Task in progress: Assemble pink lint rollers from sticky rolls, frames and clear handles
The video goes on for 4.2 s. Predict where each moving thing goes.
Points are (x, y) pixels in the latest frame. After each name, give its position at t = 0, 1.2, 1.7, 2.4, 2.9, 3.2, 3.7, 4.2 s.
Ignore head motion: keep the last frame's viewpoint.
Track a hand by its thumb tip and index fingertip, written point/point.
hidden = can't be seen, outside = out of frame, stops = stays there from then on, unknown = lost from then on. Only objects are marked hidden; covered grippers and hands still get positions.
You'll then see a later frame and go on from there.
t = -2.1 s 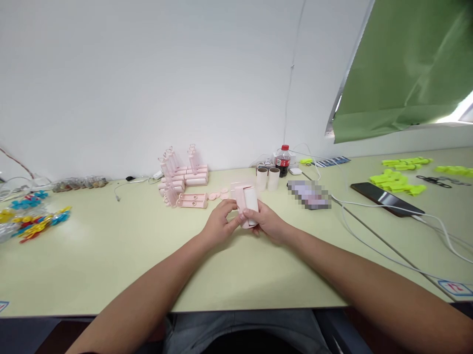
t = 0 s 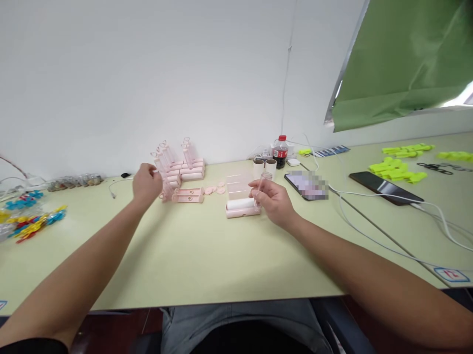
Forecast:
clear handle tube: (259, 187) (242, 202) (241, 208) (241, 220) (239, 216) (240, 216) (241, 212) (233, 207)
pink heart-loop handle cap: (156, 172) (228, 199) (229, 204) (229, 221) (228, 217) (230, 216) (230, 214) (221, 208)
left hand: (160, 178)/(160, 174) (234, 198)/(224, 206) (231, 202)/(225, 208) (233, 227)/(229, 225) (231, 221)/(229, 221) (233, 221)/(229, 221) (234, 219)/(228, 219) (231, 211)/(223, 213)
right hand: (251, 192)/(249, 188) (236, 213)/(239, 213) (236, 216)/(237, 216) (236, 228)/(236, 224) (244, 222)/(235, 216) (240, 221)/(239, 217) (240, 219)/(239, 215) (241, 204)/(241, 208)

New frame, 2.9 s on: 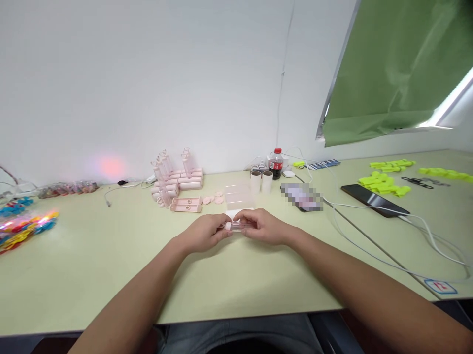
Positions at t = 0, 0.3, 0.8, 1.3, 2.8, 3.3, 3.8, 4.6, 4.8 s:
pink roller frame with white sticky roll: (235, 215) (235, 215) (235, 215) (235, 215) (235, 215) (240, 218) (240, 216) (249, 204) (249, 205)
clear handle tube: (238, 226) (239, 226) (240, 222) (232, 216) (240, 207) (227, 201) (224, 211) (232, 214) (232, 214)
pink heart-loop handle cap: (227, 226) (229, 226) (229, 224) (220, 217) (225, 217) (226, 220) hidden hidden hidden
left hand: (230, 231)/(228, 231) (231, 231)/(227, 230) (233, 229)/(227, 229) (230, 221)/(222, 222) (231, 220)/(228, 215) (231, 220)/(228, 216) (226, 223)/(223, 218) (234, 221)/(226, 218) (231, 219)/(229, 217)
right hand: (243, 232)/(234, 226) (239, 231)/(238, 227) (239, 229)/(238, 225) (240, 214)/(240, 217) (240, 212)/(237, 210) (240, 215)/(237, 207) (242, 223)/(235, 207) (250, 198)/(246, 192) (250, 199)/(246, 191)

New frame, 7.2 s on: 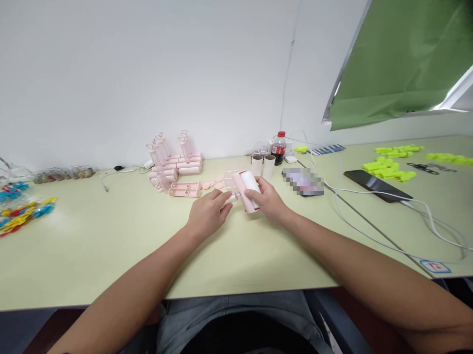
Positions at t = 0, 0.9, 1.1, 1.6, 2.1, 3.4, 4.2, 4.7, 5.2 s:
pink roller frame with white sticky roll: (248, 191) (249, 195) (249, 195) (248, 195) (248, 197) (219, 170) (231, 182) (237, 190) (236, 188)
clear handle tube: (231, 199) (232, 201) (231, 201) (231, 203) (232, 202) (224, 204) (217, 200) (223, 201) (222, 200)
translucent roller cover: hidden hidden hidden hidden hidden (239, 185) (256, 169) (245, 182) (240, 183)
left hand: (228, 204)/(231, 194) (228, 206)/(232, 197) (228, 206)/(232, 199) (232, 209)/(233, 201) (228, 206)/(231, 200) (220, 187)/(227, 194) (222, 192)/(223, 200) (228, 198)/(226, 200) (227, 197)/(226, 200)
right hand: (244, 190)/(245, 182) (244, 193)/(242, 188) (244, 194)/(243, 186) (244, 197)/(243, 183) (242, 195)/(242, 190) (238, 200)/(234, 199) (261, 175)/(261, 167) (252, 185)/(251, 172) (249, 195)/(243, 171)

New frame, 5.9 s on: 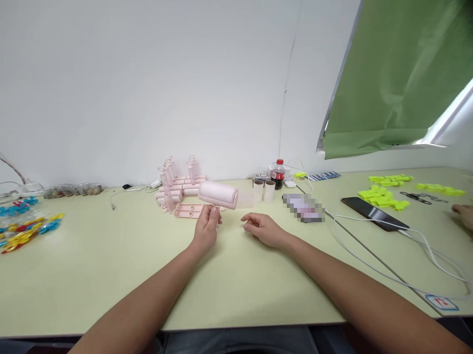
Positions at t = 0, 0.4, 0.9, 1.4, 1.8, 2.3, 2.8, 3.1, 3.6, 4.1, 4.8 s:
pink roller frame with white sticky roll: (218, 196) (211, 192) (215, 193) (227, 199) (239, 209) (242, 204) (236, 207) (236, 207) (238, 207) (235, 204) (235, 210)
clear handle tube: (213, 215) (210, 213) (211, 213) (220, 231) (218, 226) (244, 186) (251, 193) (249, 190) (246, 194) (244, 202) (229, 215)
pink heart-loop handle cap: hidden hidden hidden (213, 256) (201, 235) (246, 169) (263, 182) (260, 175) (255, 182) (252, 204) (224, 221)
translucent roller cover: (219, 192) (211, 188) (216, 189) (230, 196) (246, 206) (243, 209) (236, 211) (236, 212) (238, 212) (235, 207) (235, 206)
left hand: (216, 206)/(217, 214) (213, 203)/(214, 210) (214, 204)/(218, 210) (222, 207)/(228, 222) (225, 211)/(228, 229) (236, 223)/(226, 206) (225, 212)/(220, 197) (226, 212)/(221, 197) (226, 213)/(220, 197) (224, 212)/(216, 194) (225, 222)/(226, 216)
right hand: (243, 226)/(241, 223) (244, 225)/(241, 224) (243, 208)/(238, 202) (241, 215)/(243, 196) (235, 216)/(246, 190) (248, 199)/(246, 197) (250, 198)/(244, 200) (251, 196)/(244, 202) (248, 199)/(246, 202) (243, 204)/(246, 199) (237, 213)/(244, 205)

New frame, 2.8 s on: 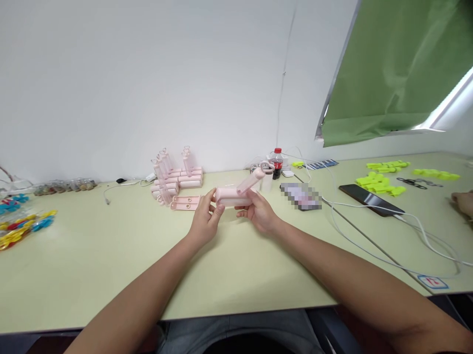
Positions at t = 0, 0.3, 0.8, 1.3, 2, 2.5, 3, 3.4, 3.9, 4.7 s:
pink roller frame with white sticky roll: (234, 198) (234, 198) (235, 198) (233, 195) (232, 200) (235, 198) (236, 198) (231, 206) (229, 206) (191, 173)
clear handle tube: (248, 183) (247, 180) (243, 184) (241, 192) (226, 206) (238, 199) (238, 199) (230, 207) (223, 188) (188, 163)
pink heart-loop handle cap: (261, 171) (258, 164) (252, 172) (250, 194) (222, 212) (241, 201) (240, 201) (233, 207) (219, 175) (186, 152)
translucent roller cover: (234, 202) (234, 203) (235, 202) (232, 198) (232, 197) (234, 194) (235, 194) (229, 212) (229, 211) (191, 176)
left hand: (222, 203)/(217, 188) (223, 203)/(218, 188) (223, 204)/(217, 188) (221, 203)/(212, 185) (222, 213)/(222, 207) (230, 212)/(225, 194) (225, 215)/(228, 197) (219, 207)/(228, 203) (220, 174)/(218, 179) (183, 157)/(184, 159)
right hand: (247, 188)/(241, 190) (248, 186)/(242, 192) (245, 190)/(243, 193) (241, 194)/(244, 190) (235, 203)/(241, 195) (240, 200)/(244, 192) (240, 199)/(245, 191) (233, 206)/(236, 204) (235, 197)/(238, 200) (231, 213)/(232, 210)

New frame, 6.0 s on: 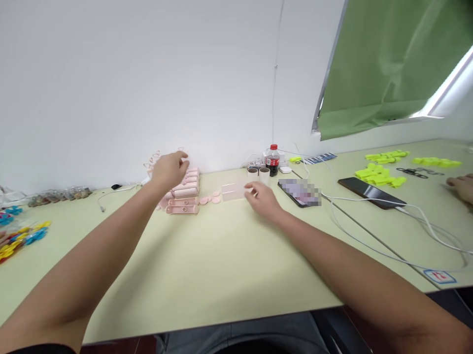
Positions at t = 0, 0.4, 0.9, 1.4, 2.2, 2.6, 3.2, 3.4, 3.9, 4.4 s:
white sticky roll: (264, 177) (264, 177) (264, 177) (264, 179) (264, 179) (236, 220) (235, 224) (236, 224) (220, 211) (196, 197)
round pink roll end plug: (205, 201) (207, 200) (210, 198) (212, 197) (215, 196) (224, 205) (231, 208) (235, 209) (210, 201) (183, 197)
left hand: (186, 163)/(186, 158) (212, 199)/(214, 192) (214, 200)/(212, 191) (203, 206)/(208, 202) (219, 197)/(219, 189) (224, 208)/(218, 211) (231, 215)/(232, 210) (235, 221)/(239, 210) (219, 206)/(207, 200) (184, 190)/(182, 195)
right hand: (245, 195)/(243, 191) (259, 186)/(262, 168) (263, 184)/(276, 167) (259, 184)/(261, 169) (259, 178)/(261, 177) (230, 215)/(232, 195) (228, 220)/(230, 202) (231, 224)/(227, 199) (236, 208)/(233, 199) (214, 210)/(212, 206)

